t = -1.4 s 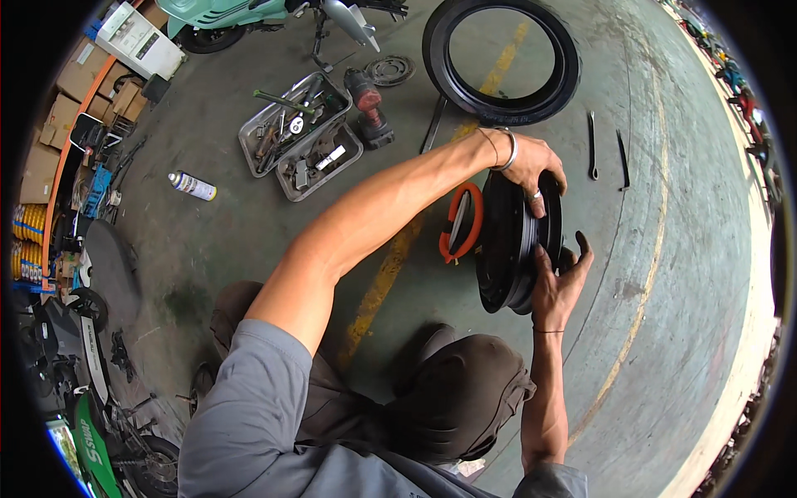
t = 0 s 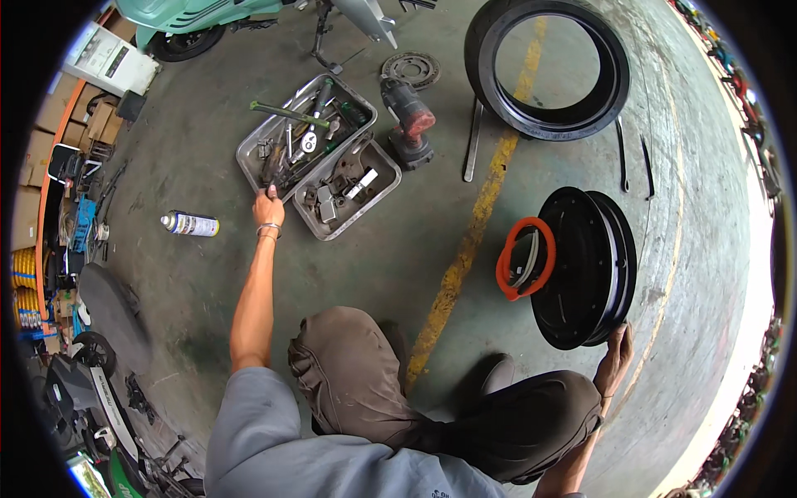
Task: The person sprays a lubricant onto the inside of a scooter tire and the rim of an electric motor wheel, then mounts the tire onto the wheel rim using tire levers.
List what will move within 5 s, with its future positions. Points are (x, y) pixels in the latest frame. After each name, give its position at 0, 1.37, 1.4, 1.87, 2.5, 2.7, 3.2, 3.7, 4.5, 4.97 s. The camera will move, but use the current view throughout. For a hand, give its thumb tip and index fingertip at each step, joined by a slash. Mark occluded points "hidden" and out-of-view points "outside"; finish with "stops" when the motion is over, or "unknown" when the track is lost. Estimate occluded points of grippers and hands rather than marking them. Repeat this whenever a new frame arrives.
black hub motor wheel with orange cable: (583, 268) (596, 266) (599, 268) (599, 296) (587, 310) (589, 309) (596, 324) (570, 323) stops
needle-nose pliers: (274, 178) (612, 305) (615, 304) (616, 295) (591, 314) (587, 311) (607, 339) (574, 408) (603, 386) (587, 394)
left hand: (272, 184)/(267, 190) (593, 215)/(596, 180) (594, 220)/(598, 183) (574, 307)/(609, 268) (558, 321)/(602, 289) (564, 328)/(601, 300) (554, 342)/(596, 315) (558, 390)/(573, 366) (562, 397)/(575, 372) (566, 389)/(570, 369)
right hand: (621, 324)/(615, 314) (614, 312)/(604, 303) (615, 313)/(605, 304) (613, 307)/(598, 294) (583, 335)/(575, 317) (577, 340)/(580, 314) (603, 361)/(601, 341) (597, 434)/(581, 416) (619, 401)/(607, 399) (606, 413)/(592, 419)

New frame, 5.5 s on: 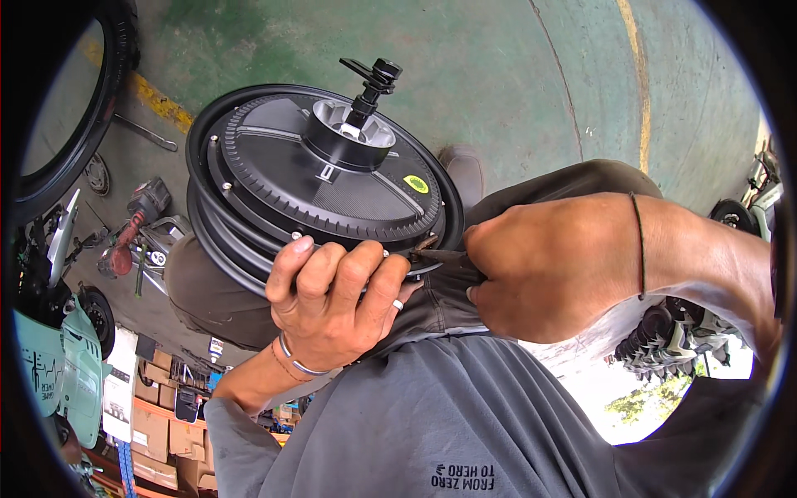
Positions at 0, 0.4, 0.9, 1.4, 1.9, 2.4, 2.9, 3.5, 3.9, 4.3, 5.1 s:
black hub motor wheel with orange cable: (324, 190) (322, 190) (326, 188) (330, 188) (320, 181) (317, 183) (301, 197) (279, 213) (281, 216) (285, 216) (286, 207)
needle-nose pliers: (458, 261) (466, 271) (464, 275) (464, 273) (456, 284) (487, 249) (443, 140) (329, 183) (329, 197) (335, 190) (329, 165)
left hand: (411, 277)/(389, 262) (407, 277)/(392, 265) (401, 288)/(380, 267) (397, 284)/(373, 262) (381, 297)/(369, 284) (380, 301)/(367, 293) (341, 275)/(309, 249) (303, 258)/(255, 202) (303, 260)/(260, 202) (307, 264)/(257, 201) (292, 255)/(247, 204)
right hand: (501, 313)/(524, 288) (499, 311)/(504, 286) (488, 305)/(505, 303) (486, 301)/(502, 296) (495, 313)/(501, 304) (529, 288)/(518, 263) (453, 195)/(430, 152) (351, 216)/(320, 185) (370, 212)/(342, 190) (369, 207)/(345, 189) (344, 210)/(347, 187)

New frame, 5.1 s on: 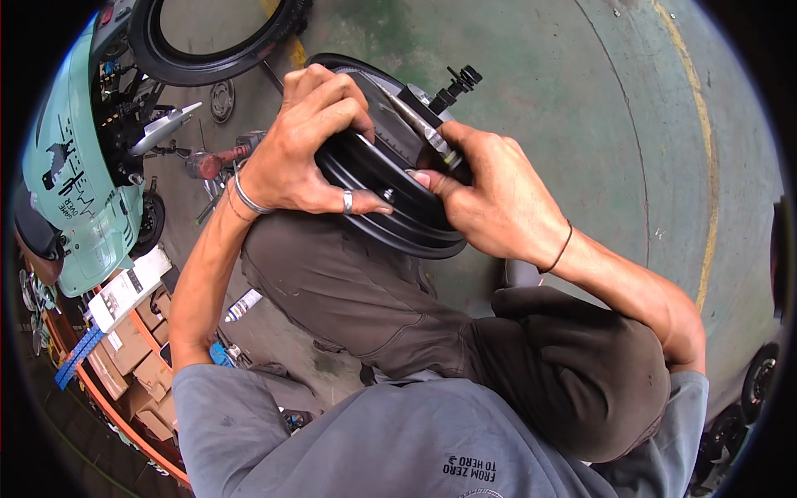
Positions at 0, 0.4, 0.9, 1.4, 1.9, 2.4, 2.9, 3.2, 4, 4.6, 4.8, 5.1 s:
black hub motor wheel with orange cable: (389, 154) (359, 124) (420, 89) (404, 80) (387, 54) (384, 56) (383, 56) (381, 55) (382, 55) (382, 60) (376, 61) (376, 79)
needle-nose pliers: (435, 138) (382, 107) (402, 139) (467, 88) (488, 6) outside outside outside outside (515, 49) (517, 31) outside
left hand: (371, 202)/(362, 133) (304, 126)/(285, 36) (379, 159)/(379, 71) (379, 67)/outside (377, 16)/outside (391, 13)/outside (394, 13)/outside (394, 18)/outside (383, 26)/outside (392, 34)/outside (383, 20)/outside (387, 15)/outside
right hand: (432, 176)/(441, 166) (362, 138)/(380, 134) (370, 140)/(365, 130) (439, 119)/(444, 115) (518, 32)/(497, 18) (534, 26)/(534, 30) (522, 9)/(521, 11) (539, 5)/(520, 0) (546, 6)/(516, 3) (565, 72)/(557, 60) (540, 69)/(550, 57) (454, 11)/(489, 4)

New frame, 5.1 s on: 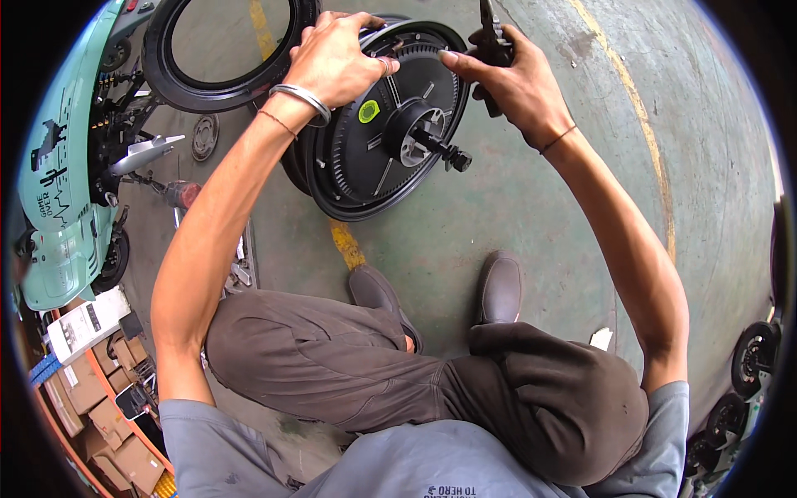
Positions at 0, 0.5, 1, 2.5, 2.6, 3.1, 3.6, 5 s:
black hub motor wheel with orange cable: (377, 121) (383, 126) (372, 120) (369, 119) (369, 118) (385, 126) (396, 145) (383, 169)
needle-nose pliers: (489, 35) (460, 36) (418, 15) (427, 17) (427, 17) (515, 117) (534, 118) (242, 294)
left hand: (393, 64)/(374, 24) (396, 63)/(384, 30) (375, 63)/(356, 30) (357, 70)/(330, 41) (350, 69)/(326, 41) (386, 161)/(379, 83) (436, 188)/(412, 83) (253, 288)/(235, 292)
right hand: (454, 64)/(478, 61) (407, 46)/(439, 35) (398, 37)/(423, 26) (403, 35)/(423, 21) (401, 38)/(424, 15) (473, 131)/(494, 118) (499, 134)/(511, 117) (429, 196)/(355, 89)

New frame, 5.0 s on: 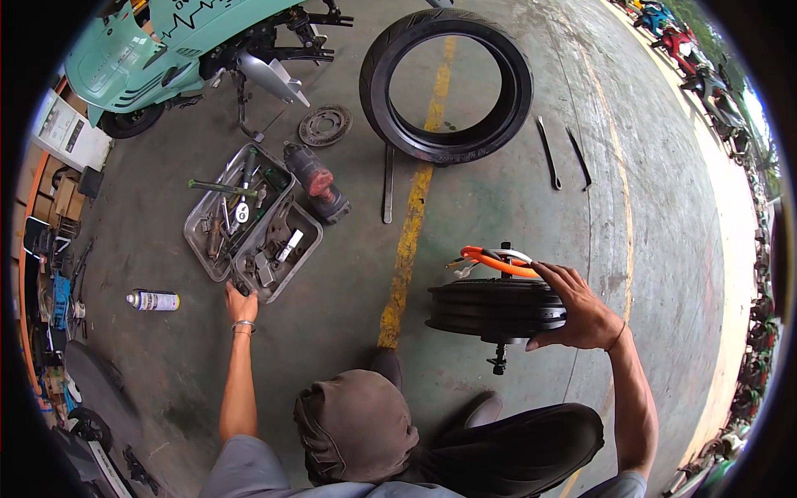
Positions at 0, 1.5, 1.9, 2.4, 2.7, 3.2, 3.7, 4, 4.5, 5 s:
lubricant spray can: (153, 300) (162, 285) (298, 177) (405, 160) (423, 147) (465, 130) (464, 127) (467, 125) (487, 121) (429, 136)
left hand: (255, 288)/(235, 276) (150, 266)/(135, 266) (267, 181)/(278, 135) (418, 217)/(423, 173) (388, 202)/(378, 168) (356, 147)/(350, 120) (348, 140)/(341, 103) (348, 141)/(341, 101) (313, 135)/(302, 96) (279, 127)/(258, 98)
right hand: (530, 348)/(533, 262) (213, 282)/(164, 233) (279, 196)/(299, 115) (368, 125)/(405, 73) (408, 114)/(441, 82) (476, 93)/(517, 90) (464, 92)/(509, 84) (466, 91)/(503, 78) (498, 88)/(535, 83) (404, 122)/(407, 87)

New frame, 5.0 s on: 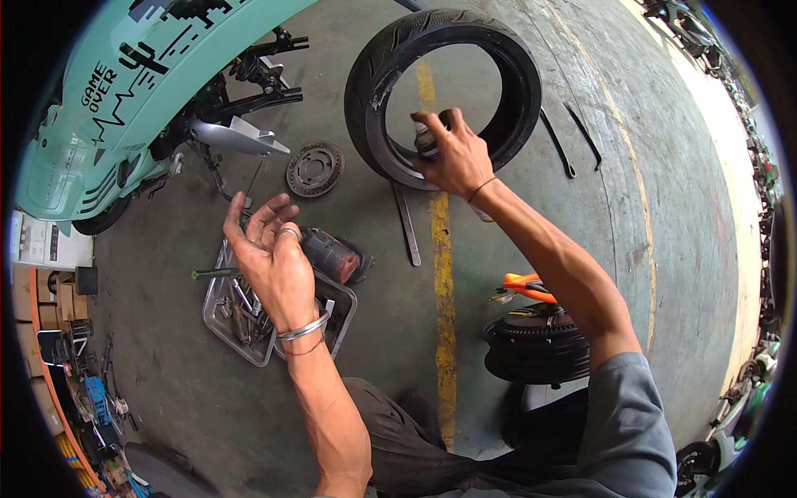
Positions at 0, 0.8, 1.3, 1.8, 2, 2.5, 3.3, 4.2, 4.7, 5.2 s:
lubricant spray can: (453, 168) (473, 169) (513, 123) (546, 135) (553, 130) (481, 186) (587, 149) (287, 442) (324, 454) (323, 471)
left hand: (288, 228)/(244, 194) (300, 218)/(254, 185) (307, 216)/(260, 179) (309, 216)/(260, 177) (313, 214)/(265, 175) (312, 210)/(263, 173) (286, 223)/(233, 191) (297, 442)/(279, 442) (335, 455)/(315, 456) outside
right hand: (423, 161)/(418, 117) (430, 183)/(411, 153) (469, 117)/(451, 87) (524, 118)/(529, 83) (529, 100)/(537, 71) (454, 168)/(457, 120) (567, 116)/(585, 90) (558, 137)/(559, 105) (528, 65)/(539, 29) (471, 73)/(481, 37)

